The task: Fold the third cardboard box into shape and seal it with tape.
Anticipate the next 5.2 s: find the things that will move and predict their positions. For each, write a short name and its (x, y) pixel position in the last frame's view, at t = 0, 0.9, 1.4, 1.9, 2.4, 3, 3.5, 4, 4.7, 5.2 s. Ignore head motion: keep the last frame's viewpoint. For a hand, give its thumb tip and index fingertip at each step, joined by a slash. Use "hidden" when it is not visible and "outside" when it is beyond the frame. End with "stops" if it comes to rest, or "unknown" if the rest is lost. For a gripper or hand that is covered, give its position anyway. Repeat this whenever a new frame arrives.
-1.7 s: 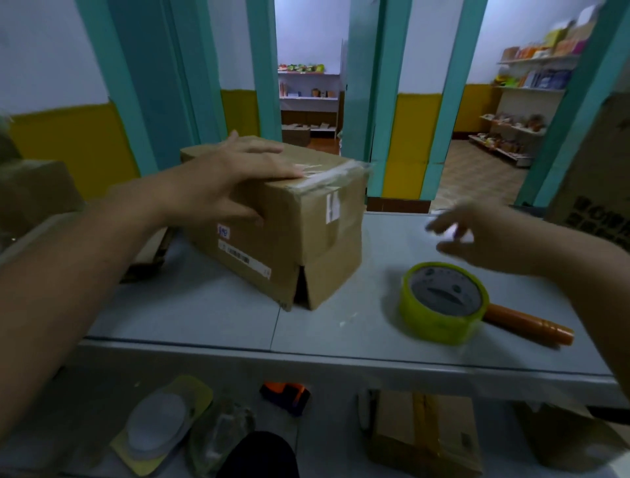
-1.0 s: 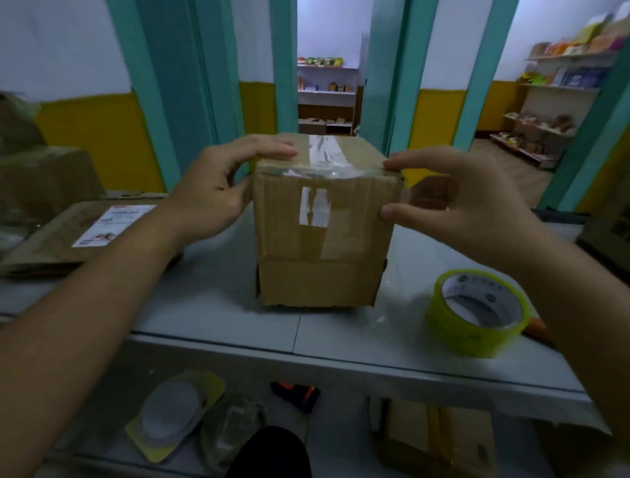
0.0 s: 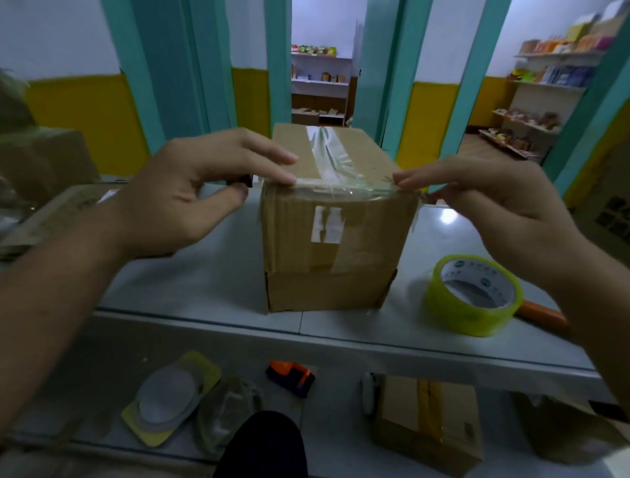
taped brown cardboard box: (333, 217) (332, 218) (336, 218) (338, 219) (336, 220) (333, 218) (334, 218) (382, 126) (322, 218) (315, 224)
yellow-green tape roll: (474, 294) (474, 294) (474, 294) (474, 294) (474, 294) (474, 294) (474, 294) (474, 294) (474, 294) (507, 308)
left hand: (248, 185)/(288, 177) (284, 198)/(308, 173) (272, 199)/(262, 189) (269, 206)/(259, 189) (258, 206)/(278, 171) (282, 196)/(279, 169) (263, 148)/(289, 170) (252, 141)/(293, 95) (231, 194)/(268, 163) (319, 356)/(340, 342)
right hand: (442, 186)/(405, 178) (406, 208)/(395, 182) (412, 205)/(418, 208) (436, 203)/(419, 214) (419, 215)/(409, 181) (397, 210)/(409, 185) (448, 157)/(406, 172) (345, 237)/(352, 215) (379, 332)/(362, 333) (493, 337)/(492, 316)

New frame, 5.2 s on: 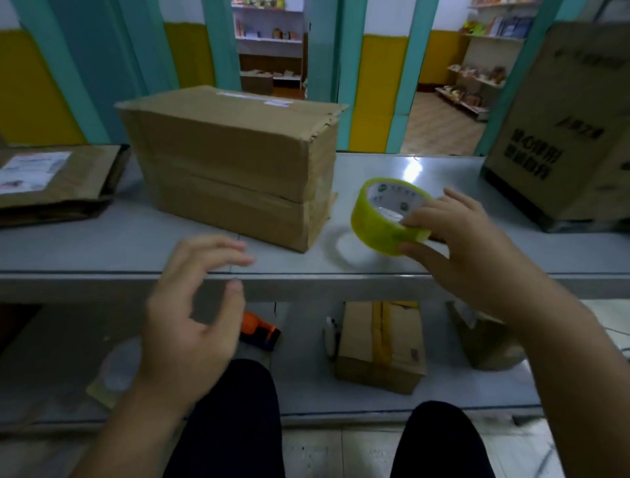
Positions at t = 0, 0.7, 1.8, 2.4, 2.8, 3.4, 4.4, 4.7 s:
yellow-green tape roll: (392, 216) (371, 431) (343, 380) (334, 392) (264, 380) (240, 375) (182, 349) (176, 298)
left hand: (237, 280)/(251, 263) (332, 351)/(334, 333) (298, 343)/(293, 281) (320, 330)/(317, 333) (304, 277)/(308, 285) (293, 278)/(304, 253) (271, 301)/(285, 339) (263, 241)/(273, 299)
right hand: (395, 250)/(397, 234) (416, 441)/(401, 416) (380, 394)/(380, 381) (380, 398)/(376, 380) (338, 435)/(331, 352) (296, 263)/(287, 245) (333, 111)/(329, 104) (320, 102)/(318, 97)

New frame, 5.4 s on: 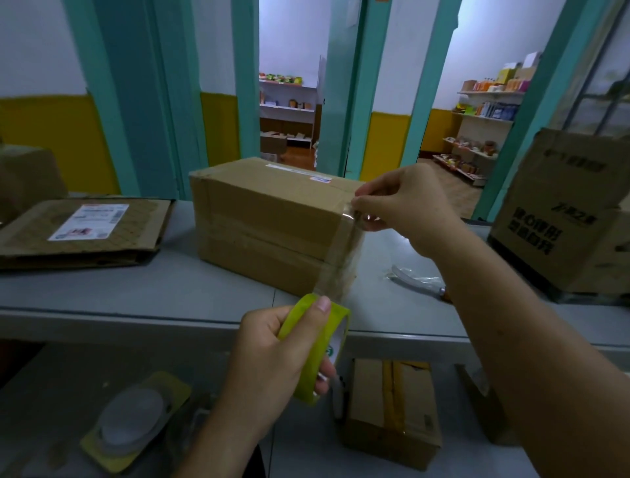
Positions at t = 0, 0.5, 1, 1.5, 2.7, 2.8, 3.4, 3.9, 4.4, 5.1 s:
yellow-green tape roll: (317, 345) (313, 344) (316, 351) (319, 380) (318, 410) (313, 407) (315, 403) (313, 400) (318, 398) (319, 405)
left hand: (330, 300)/(332, 353) (328, 300)/(330, 350) (328, 305)/(335, 355) (331, 325)/(337, 382) (321, 366)/(326, 425) (317, 363)/(323, 420) (321, 362)/(327, 409) (316, 370)/(322, 413) (326, 372)/(330, 406) (334, 389)/(339, 405)
right hand: (356, 202)/(357, 197) (347, 201)/(358, 178) (361, 215)/(341, 212) (337, 229)/(344, 205) (339, 233)/(348, 210) (339, 232)/(345, 207) (341, 231)/(348, 204) (341, 236)/(345, 205) (333, 252)/(343, 212) (334, 254)/(345, 202)

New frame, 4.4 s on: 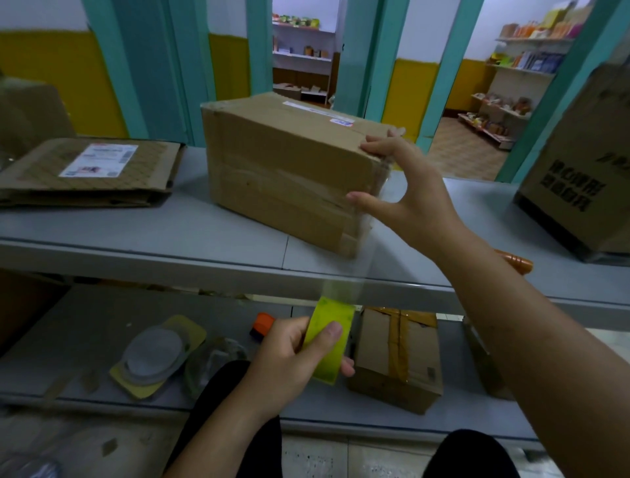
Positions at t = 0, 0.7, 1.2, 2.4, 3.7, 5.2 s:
taped brown cardboard box: (297, 169) (300, 168) (289, 148) (285, 125) (300, 149) (288, 149)
yellow-green tape roll: (330, 338) (332, 343) (320, 368) (345, 260) (379, 241) (381, 255)
curved knife with wooden handle: (513, 261) (513, 261) (513, 261) (513, 261) (475, 242) (423, 196)
left hand: (340, 314)/(342, 347) (347, 329)/(351, 344) (339, 358)/(348, 375) (286, 144)/(292, 123) (391, 201)/(402, 121) (377, 209)/(397, 133)
right hand: (351, 196)/(364, 152) (352, 197)/(367, 140) (376, 146)/(394, 100) (388, 69)/(387, 83) (483, 268)/(479, 250) (448, 210)/(423, 211)

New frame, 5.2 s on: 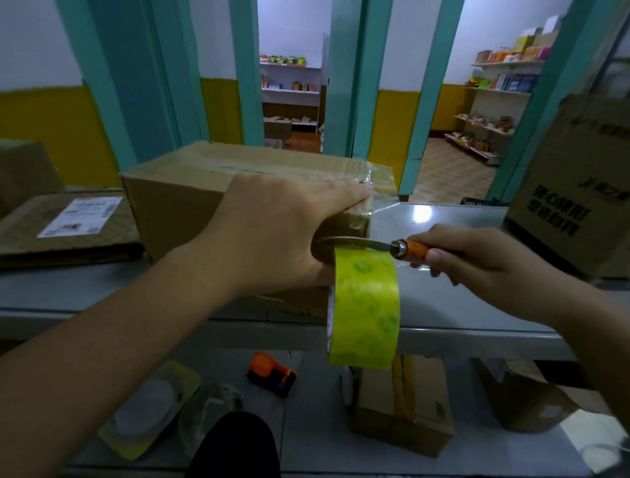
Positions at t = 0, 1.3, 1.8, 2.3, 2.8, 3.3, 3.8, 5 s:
taped brown cardboard box: (251, 217) hidden (250, 221) (248, 224) (249, 226) (266, 220) (274, 202) (266, 199)
yellow-green tape roll: (363, 307) hidden (338, 331) (341, 330) (458, 313) (434, 292) (420, 299) (420, 299)
curved knife with wooden handle: (399, 249) hidden (494, 297) stops

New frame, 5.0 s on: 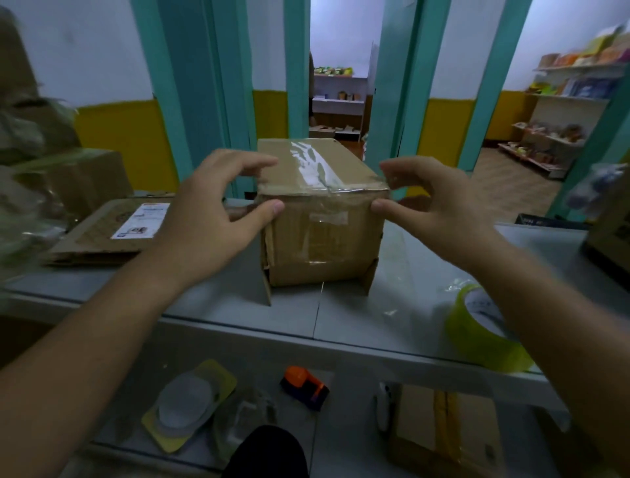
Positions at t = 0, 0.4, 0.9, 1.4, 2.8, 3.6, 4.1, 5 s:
taped brown cardboard box: (321, 215) (323, 221) (336, 238) (335, 243) (336, 241) (337, 238) (338, 236) (458, 195)
left hand: (278, 202)/(274, 164) (264, 206)/(251, 213) (259, 225)/(259, 217) (247, 236)/(252, 227) (277, 231)/(291, 202) (275, 216)/(276, 177) (270, 217)/(268, 176) (499, 205)/(524, 134)
right hand: (376, 204)/(378, 170) (389, 218)/(394, 211) (419, 235)/(422, 230) (427, 240)/(426, 241) (407, 254)/(402, 212) (408, 235)/(401, 204) (399, 250)/(396, 208) (446, 250)/(465, 227)

